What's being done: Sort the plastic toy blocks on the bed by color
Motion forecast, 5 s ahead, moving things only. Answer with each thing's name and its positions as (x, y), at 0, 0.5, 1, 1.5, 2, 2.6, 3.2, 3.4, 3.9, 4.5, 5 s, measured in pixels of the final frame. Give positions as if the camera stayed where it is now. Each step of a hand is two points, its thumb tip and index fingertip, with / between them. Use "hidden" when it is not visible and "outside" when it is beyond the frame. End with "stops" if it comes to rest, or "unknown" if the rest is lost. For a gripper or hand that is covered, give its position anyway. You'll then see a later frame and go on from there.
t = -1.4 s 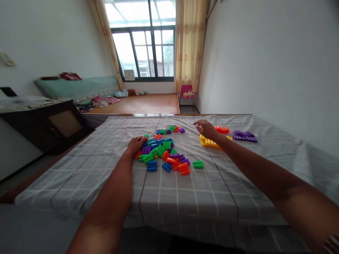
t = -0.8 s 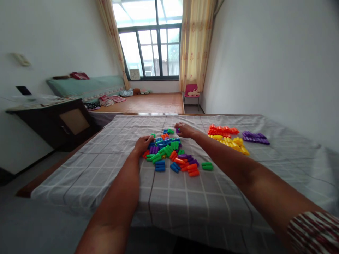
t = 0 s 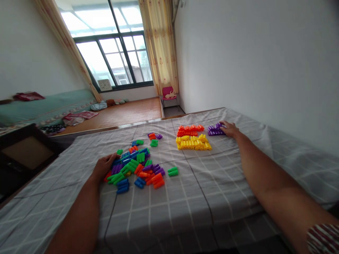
purple toy block: (159, 137) (159, 137) (159, 137) (162, 132) (218, 121) (218, 126) hidden hidden hidden hidden hidden
purple toy block: (117, 169) (117, 169) (117, 169) (117, 169) (117, 169) (117, 169) (117, 169) (117, 169) (117, 169) (117, 169) (124, 174)
right hand: (221, 127)/(220, 123) (222, 126)/(218, 122) (163, 138)/(159, 136) (163, 132)/(164, 129) (222, 121)/(222, 122) (222, 125)/(224, 125) (203, 126)/(201, 124) (169, 140)/(166, 139) (148, 151)/(144, 148) (129, 168)/(121, 170) (128, 176)/(123, 173)

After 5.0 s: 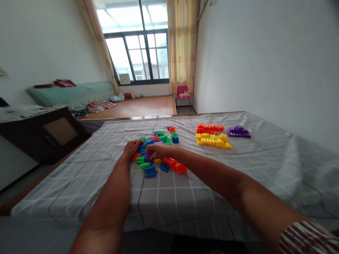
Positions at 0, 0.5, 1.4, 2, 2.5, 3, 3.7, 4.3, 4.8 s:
purple toy block: (149, 157) (221, 114) (253, 135) (253, 135) (253, 135) (253, 135) hidden hidden hidden
purple toy block: hidden (170, 154) (170, 154) (172, 155) (207, 124) (225, 127) (257, 132) stops
purple toy block: (178, 158) (178, 158) (178, 158) (178, 158) (178, 158) (178, 158) (178, 158) (176, 155) (182, 143)
right hand: (152, 159)/(147, 156) (220, 114)/(221, 113) (257, 131)/(257, 131) (174, 153)/(172, 151) (209, 123)/(208, 124) unknown

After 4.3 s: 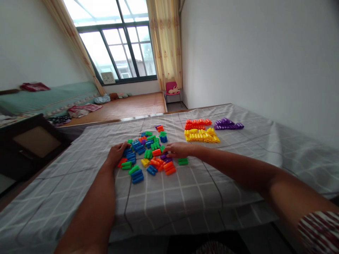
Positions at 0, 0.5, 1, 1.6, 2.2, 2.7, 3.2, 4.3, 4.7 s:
purple toy block: (165, 156) (169, 143) (236, 120) (239, 119) (234, 125) hidden hidden hidden hidden
purple toy block: (168, 160) (168, 160) (168, 160) (168, 160) (168, 160) (168, 160) (168, 160) (228, 127) (227, 126)
right hand: (168, 159)/(165, 157) (173, 148)/(170, 141) (237, 119)/(239, 119) (239, 120)/(239, 116) (236, 121)/(235, 119) (207, 126)/(204, 125) (172, 158)/(167, 160) (227, 127)/(228, 125) (229, 127)/(227, 125)

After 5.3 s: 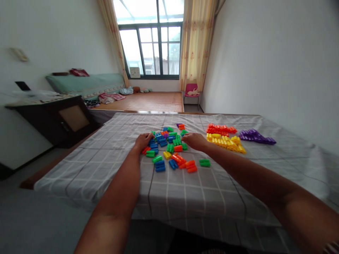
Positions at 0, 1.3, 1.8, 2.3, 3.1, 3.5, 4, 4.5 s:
purple toy block: (166, 137) (250, 134) (248, 136) hidden hidden hidden hidden hidden
purple toy block: hidden (177, 147) (177, 147) (178, 145) (236, 129) (247, 133) (247, 134) hidden
right hand: (186, 141)/(184, 142) (250, 136)/(252, 136) (244, 134)/(247, 132) (176, 148)/(179, 146) (235, 129)/(236, 128) (249, 133)/(249, 133) (246, 135)/(245, 133) (184, 125)/(183, 123)

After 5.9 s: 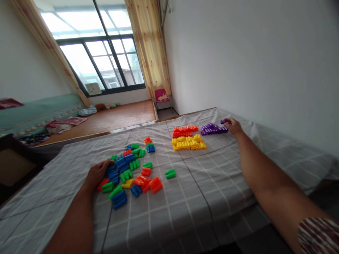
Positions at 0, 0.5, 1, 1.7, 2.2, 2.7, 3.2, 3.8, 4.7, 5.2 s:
purple toy block: (223, 121) (218, 124) (217, 126) hidden hidden hidden hidden hidden hidden hidden
purple toy block: hidden hidden hidden (126, 156) (139, 149) (204, 122) (205, 132) (204, 132) (203, 130) hidden
right hand: (225, 124)/(224, 120) (216, 125)/(214, 122) (218, 118)/(214, 115) (126, 161)/(128, 156) (139, 150)/(140, 146) (205, 123)/(205, 120) (205, 132)/(203, 131) (203, 134)/(201, 132) stops

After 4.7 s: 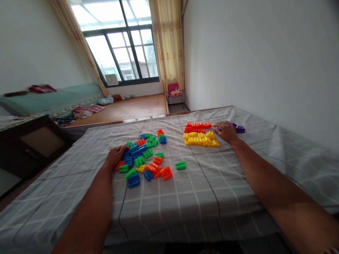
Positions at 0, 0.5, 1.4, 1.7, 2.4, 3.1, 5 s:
green toy block: (148, 153) (148, 153) (148, 153) (148, 153) (157, 151) (231, 133) (230, 139)
right hand: (215, 129)/(213, 127) (215, 129)/(213, 127) (149, 150)/(145, 147) (150, 148)/(145, 145) (157, 153)/(158, 149) (230, 131)/(233, 132) (297, 126)/(289, 129)

